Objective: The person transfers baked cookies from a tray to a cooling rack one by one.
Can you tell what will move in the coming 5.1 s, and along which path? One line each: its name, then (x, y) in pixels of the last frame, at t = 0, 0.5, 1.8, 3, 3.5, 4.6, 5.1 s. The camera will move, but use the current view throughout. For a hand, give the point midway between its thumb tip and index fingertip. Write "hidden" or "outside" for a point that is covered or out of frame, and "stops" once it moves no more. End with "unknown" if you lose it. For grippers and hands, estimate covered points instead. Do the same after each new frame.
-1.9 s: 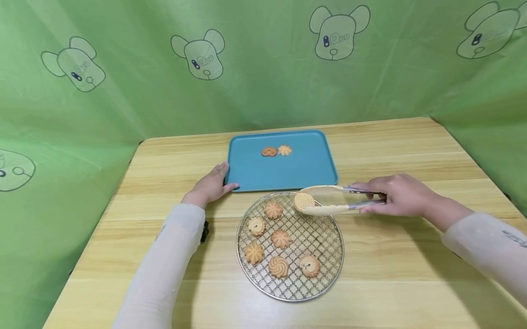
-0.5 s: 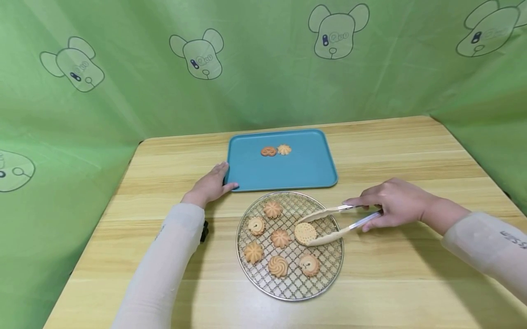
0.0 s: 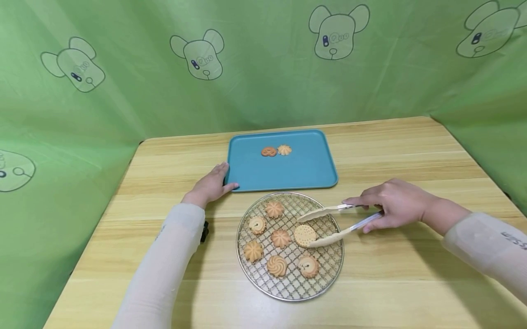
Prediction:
cream-tipped metal tongs: (342, 220) (340, 217) (328, 190) (317, 161) (313, 160) (307, 157) (308, 158)
right hand: (365, 216) (362, 214) (345, 189) (336, 161) (329, 160) (324, 158) (325, 158)

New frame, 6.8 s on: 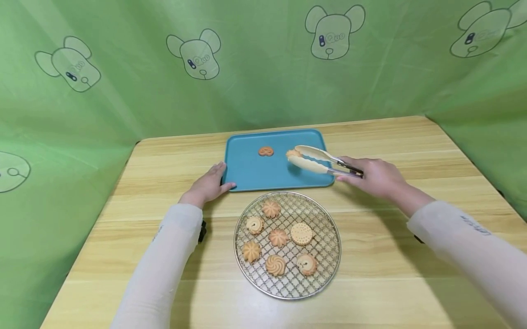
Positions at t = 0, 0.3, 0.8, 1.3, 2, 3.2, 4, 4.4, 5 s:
cream-tipped metal tongs: (329, 164) (332, 170) (338, 185) (337, 197) (336, 201) (332, 193) (319, 176) (313, 168) (304, 165)
golden star-shaped cookie: (293, 154) (293, 162) (298, 181) (295, 199) (295, 207) (296, 211) stops
right hand: (350, 167) (353, 172) (361, 187) (359, 197) (357, 201) (351, 193) (340, 177) (333, 169) (323, 164)

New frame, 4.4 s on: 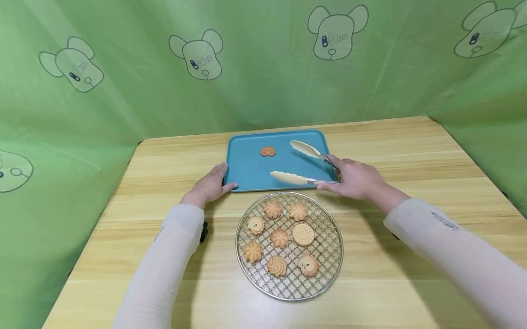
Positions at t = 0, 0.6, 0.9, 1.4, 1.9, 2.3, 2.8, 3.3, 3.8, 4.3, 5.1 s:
cream-tipped metal tongs: (315, 169) (306, 165) (302, 164) (294, 161) (290, 161) (289, 160) (289, 160) (293, 158) (304, 158) (324, 158) (345, 166)
brown pretzel-shaped cookie: (268, 152) (268, 152) (268, 152) (268, 152) (268, 152) (268, 152) (269, 151) (272, 149) (279, 147) (296, 146) (312, 155)
right hand: (335, 170) (325, 164) (320, 162) (312, 160) (308, 161) (306, 161) (307, 161) (312, 160) (323, 160) (342, 160) (366, 168)

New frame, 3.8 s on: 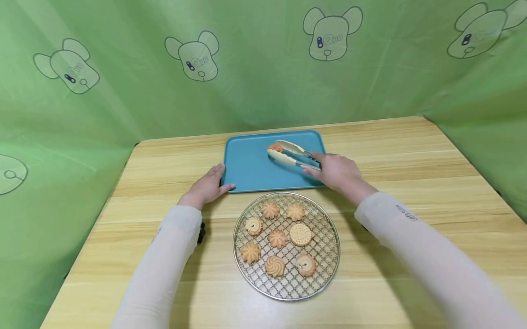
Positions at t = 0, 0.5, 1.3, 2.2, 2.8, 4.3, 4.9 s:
cream-tipped metal tongs: (301, 158) (320, 158) (341, 165) (354, 185) (360, 198) (360, 209) (360, 210)
brown pretzel-shaped cookie: (275, 147) (292, 147) (309, 155) (313, 180) (316, 199) (317, 217) (316, 219)
right hand: (319, 160) (338, 159) (361, 167) (376, 188) (381, 199) (380, 208) (380, 208)

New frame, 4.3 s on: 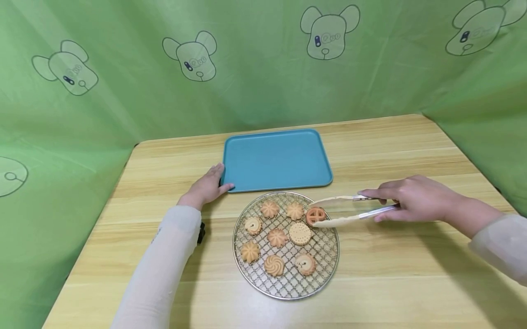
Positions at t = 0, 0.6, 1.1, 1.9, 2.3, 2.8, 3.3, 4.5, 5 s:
cream-tipped metal tongs: (359, 207) (359, 208) (353, 200) (337, 192) (330, 185) (327, 173) (329, 159) (352, 148) (357, 149)
right hand: (379, 207) (379, 207) (374, 200) (356, 191) (348, 184) (346, 173) (349, 161) (367, 150) (373, 152)

